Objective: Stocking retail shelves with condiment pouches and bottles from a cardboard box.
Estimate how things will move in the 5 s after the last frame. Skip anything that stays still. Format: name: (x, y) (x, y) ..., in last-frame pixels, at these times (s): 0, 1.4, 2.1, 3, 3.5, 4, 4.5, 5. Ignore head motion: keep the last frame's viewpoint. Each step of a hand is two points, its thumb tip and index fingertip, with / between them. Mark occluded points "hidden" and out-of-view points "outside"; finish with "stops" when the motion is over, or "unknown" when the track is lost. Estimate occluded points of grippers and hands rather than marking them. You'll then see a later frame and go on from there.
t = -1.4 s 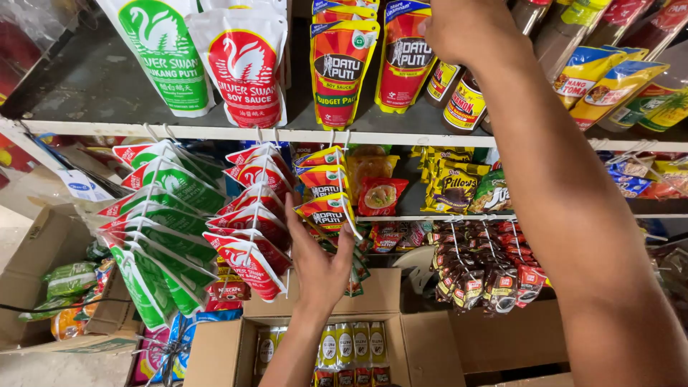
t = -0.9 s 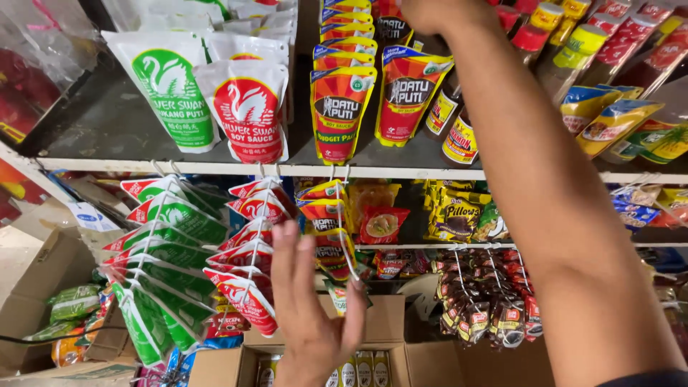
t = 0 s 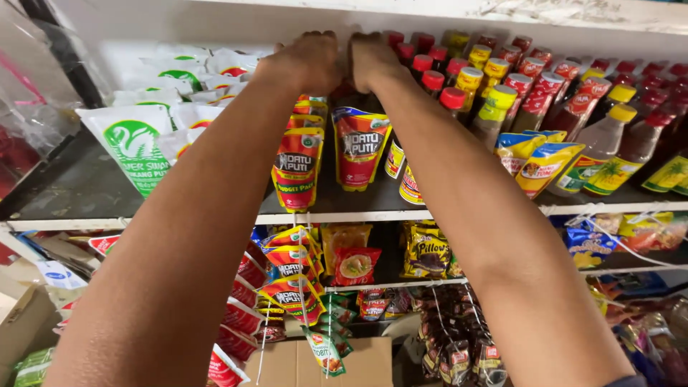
large red Datu Puti soy sauce pouch: (359, 148) (361, 148) (366, 153) (338, 170) stops
left hand: (340, 74)/(330, 49) (345, 101)/(348, 88) (352, 99)/(360, 93) unknown
right hand: (365, 83)/(360, 62) (378, 112)/(365, 109) (382, 122)/(369, 114) (458, 217)/(457, 222) (376, 384)/outside outside outside outside

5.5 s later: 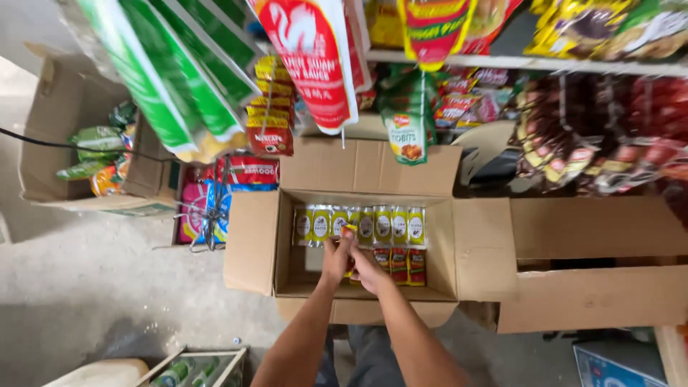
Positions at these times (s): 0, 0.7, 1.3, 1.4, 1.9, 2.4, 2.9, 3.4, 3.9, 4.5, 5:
small red-yellow Datu Puti pouch: (350, 245) (413, 193) outside outside outside outside outside outside outside outside outside
left hand: (342, 237)/(343, 237) (393, 162)/(418, 168) unknown
right hand: (353, 245)/(344, 254) (450, 162)/(430, 151) outside outside outside outside outside outside outside outside outside

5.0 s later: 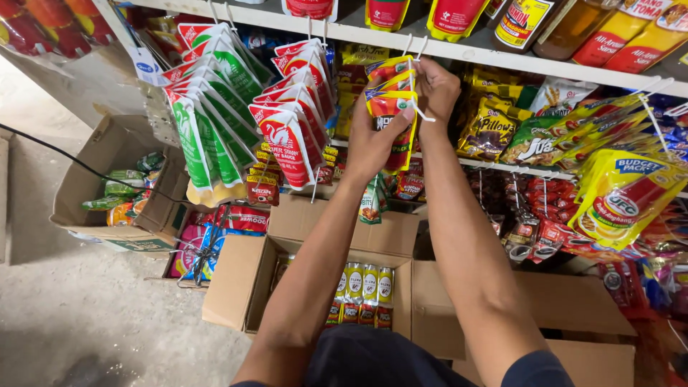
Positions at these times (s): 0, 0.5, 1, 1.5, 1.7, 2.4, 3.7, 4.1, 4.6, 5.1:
small red-yellow Datu Puti pouch: (333, 314) (333, 314) (333, 314) (333, 314) (333, 314) (359, 292) (501, 295) (549, 214) (473, 141) (456, 150)
left hand: (407, 114)/(379, 80) (380, 203)/(356, 173) (339, 266)/(344, 255) (334, 316)/(333, 319) (338, 313)/(336, 315) (358, 309)/(358, 311) (422, 194)/(418, 196) (469, 115)/(464, 117) (458, 60)/(451, 50) (462, 71)/(455, 70)
right hand: (412, 67)/(409, 58) (414, 114)/(410, 108) (373, 271)/(372, 263) (362, 309)/(362, 310) (358, 317)/(363, 320) (355, 315)/(353, 312) (401, 217)/(393, 209) (466, 128)/(452, 133) (456, 85)/(438, 95) (453, 93)/(439, 89)

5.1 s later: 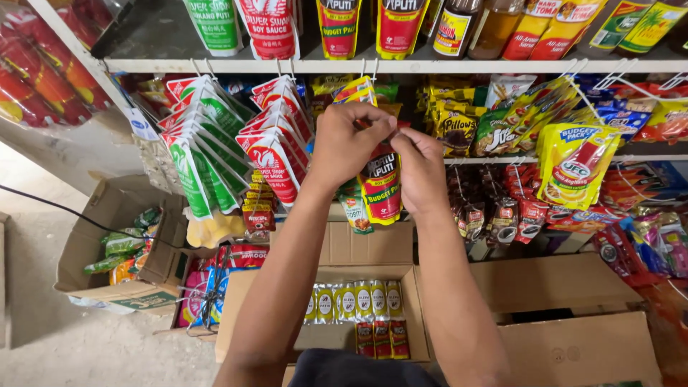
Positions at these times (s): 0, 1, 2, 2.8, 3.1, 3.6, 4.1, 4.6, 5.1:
small red-yellow Datu Puti pouch: (381, 181) (376, 159) (379, 165) (377, 165) (379, 165) (376, 163) (381, 166) (387, 163) (388, 166)
left hand: (390, 121)/(387, 120) (370, 152)/(355, 144) (361, 137)/(356, 134) (346, 139)/(341, 128) (361, 149)/(356, 134) (361, 151)/(360, 139) (374, 171)/(351, 155) (373, 169)/(353, 151) (374, 146)/(371, 145)
right hand: (392, 135)/(381, 134) (391, 134)/(387, 135) (390, 136)/(385, 125) (390, 145)/(390, 126) (386, 145)/(392, 131) (392, 145)/(395, 136) (390, 163)/(391, 162) (394, 162)/(394, 160) (397, 152)/(389, 149)

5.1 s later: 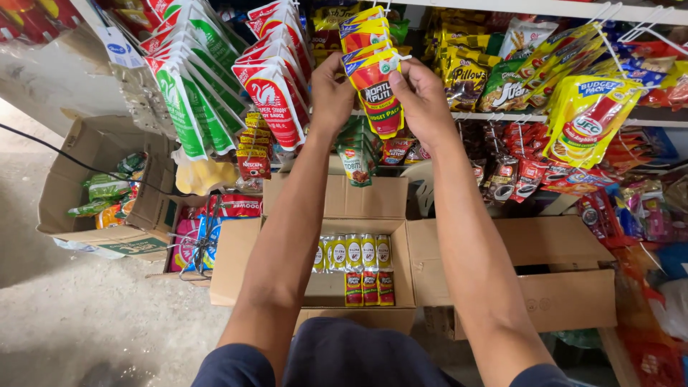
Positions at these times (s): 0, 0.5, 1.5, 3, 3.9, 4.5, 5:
small red-yellow Datu Puti pouch: (354, 289) (354, 289) hidden (372, 281) (373, 263) (383, 183) (414, 157)
left hand: (366, 70)/(362, 69) (360, 96)/(356, 88) (398, 260)/(394, 237) (372, 277)/(372, 281) (359, 261)/(365, 257) (370, 168)/(370, 162) (395, 111)/(397, 110)
right hand: (392, 75)/(383, 72) (398, 95)/(394, 92) (385, 237)/(356, 237) (367, 287)/(365, 292) (366, 261)/(368, 251) (391, 156)/(385, 161) (420, 107)/(412, 127)

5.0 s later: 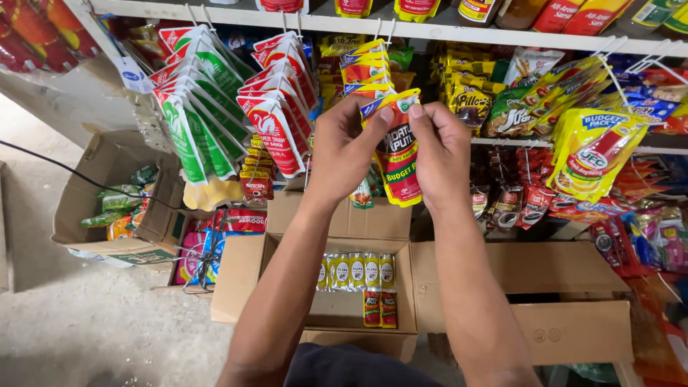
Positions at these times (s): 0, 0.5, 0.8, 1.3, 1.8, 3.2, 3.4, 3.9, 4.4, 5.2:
small red-yellow Datu Puti pouch: (397, 148) (398, 155) (397, 156) (383, 138) (390, 134) (400, 143) (400, 143) (400, 143) (400, 143) hidden
small red-yellow Datu Puti pouch: (372, 309) (372, 309) (372, 309) (372, 309) (372, 309) (372, 309) (372, 309) (372, 309) (372, 309) (379, 291)
left hand: (389, 111)/(391, 111) (400, 96)/(399, 95) (397, 96)/(395, 95) (354, 100)/(359, 108) (364, 113)/(367, 105) (376, 176)/(376, 170) (408, 215)/(406, 209) (359, 317)/(344, 293) (362, 325)/(356, 325) (383, 304)/(377, 308)
right hand: (414, 109)/(407, 128) (415, 105)/(404, 130) (410, 104)/(407, 132) (416, 110)/(405, 121) (413, 104)/(405, 99) (457, 129)/(457, 137) (452, 194)/(441, 204) (425, 277)/(399, 279) (389, 312)/(388, 313) (374, 299)/(375, 306)

